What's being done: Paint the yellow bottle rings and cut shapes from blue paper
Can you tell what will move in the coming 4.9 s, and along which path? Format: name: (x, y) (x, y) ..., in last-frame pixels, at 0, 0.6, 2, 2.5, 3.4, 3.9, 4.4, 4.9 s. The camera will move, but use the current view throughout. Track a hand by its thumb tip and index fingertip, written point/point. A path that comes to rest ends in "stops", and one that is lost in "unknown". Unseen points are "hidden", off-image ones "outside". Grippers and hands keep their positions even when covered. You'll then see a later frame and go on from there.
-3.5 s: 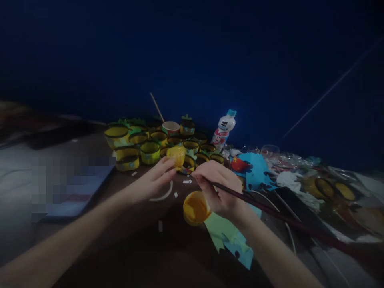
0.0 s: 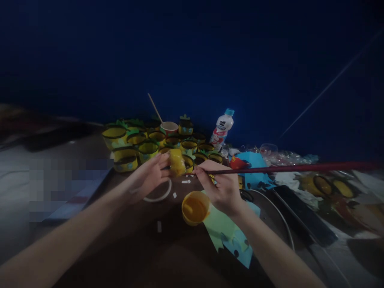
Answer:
long red paintbrush: (247, 170) (246, 179) (248, 169) (243, 182) (251, 162) (249, 168) (246, 179) (252, 165)
yellow painted bottle ring: (176, 162) (180, 165) (174, 158) (175, 163) (174, 157) (177, 161) (190, 178) (187, 183)
left hand: (161, 151)/(180, 152) (168, 158)/(184, 157) (160, 148)/(178, 146) (160, 150)/(178, 150) (154, 146)/(173, 147) (171, 163)/(182, 161) (170, 160)/(184, 164) (177, 169)/(183, 171)
right hand: (198, 170)/(194, 179) (205, 165)/(196, 165) (202, 166)/(196, 174) (203, 167)/(195, 169) (198, 169)/(195, 179) (201, 167)/(196, 173) (201, 166)/(194, 168) (219, 152)/(211, 151)

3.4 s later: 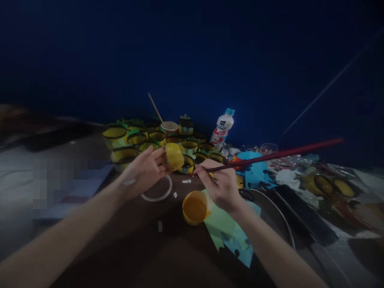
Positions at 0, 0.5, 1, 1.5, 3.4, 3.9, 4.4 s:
long red paintbrush: (252, 161) (249, 167) (247, 178) (252, 164) (172, 105) (173, 104) (170, 102)
yellow painted bottle ring: (174, 157) (177, 161) (190, 177) (188, 182) (156, 148) (151, 146) (155, 148)
left hand: (155, 146)/(174, 146) (171, 162)/(182, 161) (170, 160)/(185, 163) (177, 169)/(183, 170) (150, 148)/(153, 135) (142, 144)/(146, 132) (150, 148)/(153, 135)
right hand: (199, 168)/(196, 179) (201, 166)/(196, 172) (201, 166)/(194, 168) (220, 151)/(211, 150) (167, 112)/(169, 111) (170, 92)/(174, 94) (166, 95)/(170, 98)

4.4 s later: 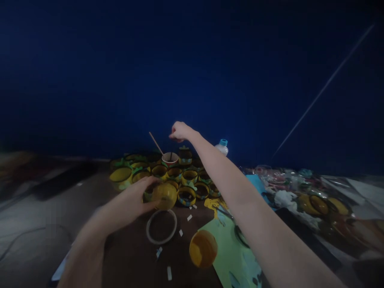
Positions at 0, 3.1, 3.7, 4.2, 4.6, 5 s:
long red paintbrush: (172, 142) (177, 144) (180, 143) (179, 146) (178, 146) (184, 145)
yellow painted bottle ring: (164, 196) (164, 196) (168, 198) (175, 204) stops
left hand: (160, 199)/(161, 182) (160, 198)/(162, 183) (164, 200)/(167, 184) (170, 205)/(174, 189) (172, 207)/(175, 191) (173, 208)/(176, 191)
right hand: (168, 137)/(172, 138) (175, 139)/(178, 137) (181, 145)/(180, 142) (181, 143)/(182, 142) (181, 145)/(181, 143) (184, 145)/(184, 145)

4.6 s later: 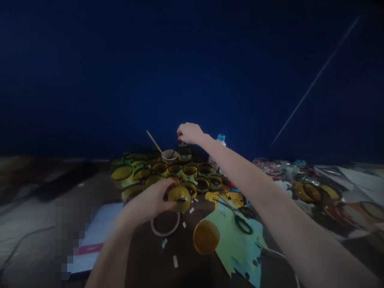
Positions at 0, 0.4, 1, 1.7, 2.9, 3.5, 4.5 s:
long red paintbrush: (178, 142) (183, 141) (190, 132) (196, 139) (188, 142) (210, 145) (285, 148)
yellow painted bottle ring: (179, 199) (179, 200) (176, 197) (172, 195) (148, 191) (148, 191) (159, 196)
left hand: (175, 201)/(177, 186) (176, 201)/(177, 185) (172, 198)/(173, 184) (166, 195)/(167, 180) (143, 191)/(138, 175) (144, 191)/(138, 174) (151, 196)/(147, 177)
right hand: (180, 141)/(180, 140) (183, 142)/(183, 142) (189, 133)/(191, 134) (194, 137)/(202, 141) (188, 141)/(195, 146) (231, 143)/(230, 144) (267, 175)/(270, 169)

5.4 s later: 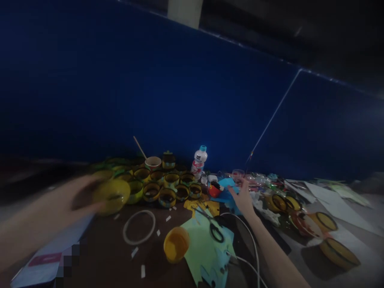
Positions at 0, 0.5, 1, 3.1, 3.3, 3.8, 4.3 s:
long red paintbrush: (247, 167) (231, 153) (231, 157) (181, 156) (197, 175) (187, 226) (174, 245)
yellow painted bottle ring: (112, 196) (137, 201) (118, 225) (171, 229) stops
red cup of dark paint: (214, 190) (214, 190) (217, 187) hidden (137, 210) (130, 211) (133, 214)
left hand: (105, 196)/(100, 180) (128, 203)/(129, 182) (108, 232)/(110, 210) unknown
right hand: (232, 184)/(239, 178) (218, 183)/(222, 174) (218, 188)/(221, 179) (189, 209)/(186, 200) (271, 207)/(239, 192) (190, 241)/(179, 240) (177, 240)/(173, 253)

